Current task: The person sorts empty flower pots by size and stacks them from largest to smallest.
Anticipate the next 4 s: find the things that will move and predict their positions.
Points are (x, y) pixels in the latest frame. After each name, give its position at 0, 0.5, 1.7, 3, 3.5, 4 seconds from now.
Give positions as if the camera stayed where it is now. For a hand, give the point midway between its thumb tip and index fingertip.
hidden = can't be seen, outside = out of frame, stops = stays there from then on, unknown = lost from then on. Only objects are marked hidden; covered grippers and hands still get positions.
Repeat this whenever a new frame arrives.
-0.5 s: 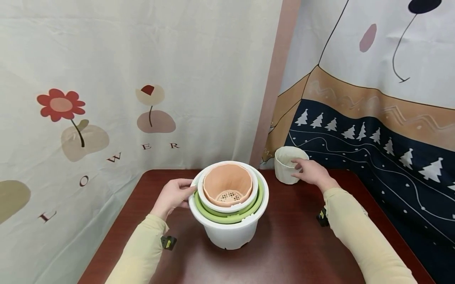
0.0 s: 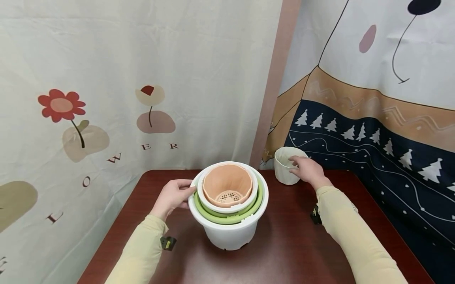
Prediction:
small white ribbed flower pot: (290, 166) (290, 166) (292, 166) (292, 180) (292, 178) (293, 167)
right hand: (284, 166) (280, 168) (284, 174) (289, 178) (292, 176) (296, 167)

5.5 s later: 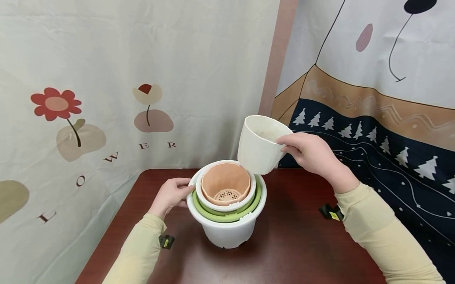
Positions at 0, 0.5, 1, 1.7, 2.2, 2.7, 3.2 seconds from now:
small white ribbed flower pot: (262, 145) (247, 149) (232, 156) (227, 169) (225, 172) (224, 176) hidden
right hand: (275, 147) (260, 152) (245, 160) (238, 174) (235, 179) (233, 185) unknown

